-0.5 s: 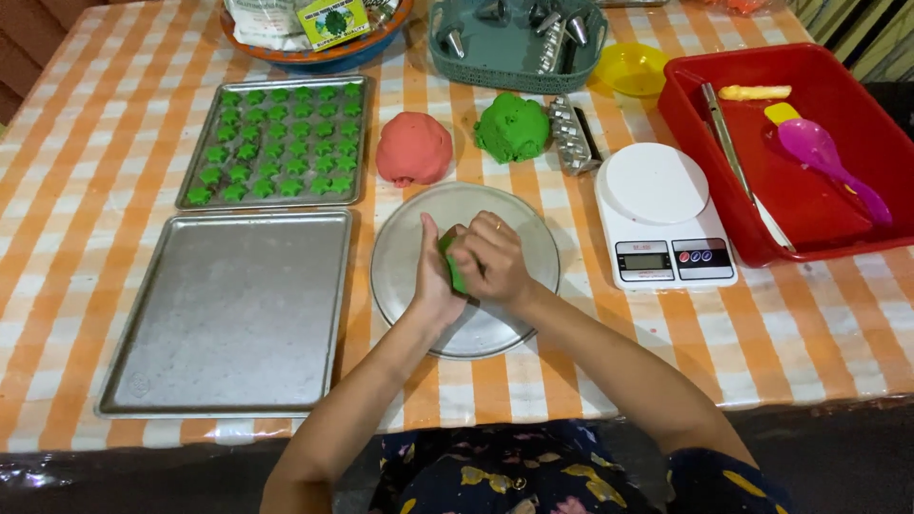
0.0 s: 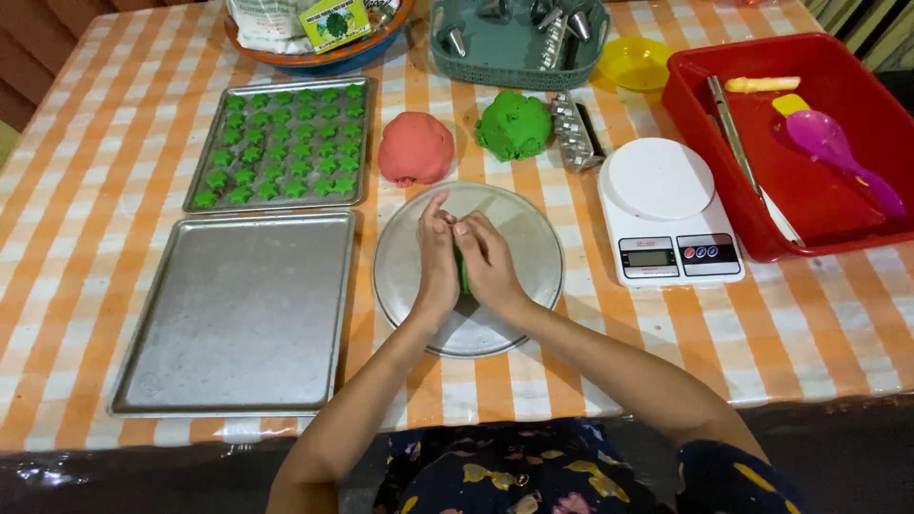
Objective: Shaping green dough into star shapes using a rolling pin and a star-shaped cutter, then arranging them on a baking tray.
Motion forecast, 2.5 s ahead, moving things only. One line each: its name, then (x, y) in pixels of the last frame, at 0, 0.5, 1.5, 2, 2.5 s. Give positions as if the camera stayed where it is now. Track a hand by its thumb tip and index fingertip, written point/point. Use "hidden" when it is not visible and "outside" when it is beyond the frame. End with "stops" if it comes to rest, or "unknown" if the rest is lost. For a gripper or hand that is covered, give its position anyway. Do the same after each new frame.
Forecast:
small piece of green dough: (461, 264) (497, 228) (445, 219) (452, 207) (454, 208)
left hand: (435, 219)/(445, 194) (518, 251)/(499, 214) (462, 214)/(459, 210) (445, 204)/(443, 187) (444, 211)/(437, 199)
right hand: (461, 220)/(452, 247) (531, 163)/(507, 191) (456, 228)/(472, 153) (458, 230)/(448, 190) (460, 216)/(465, 176)

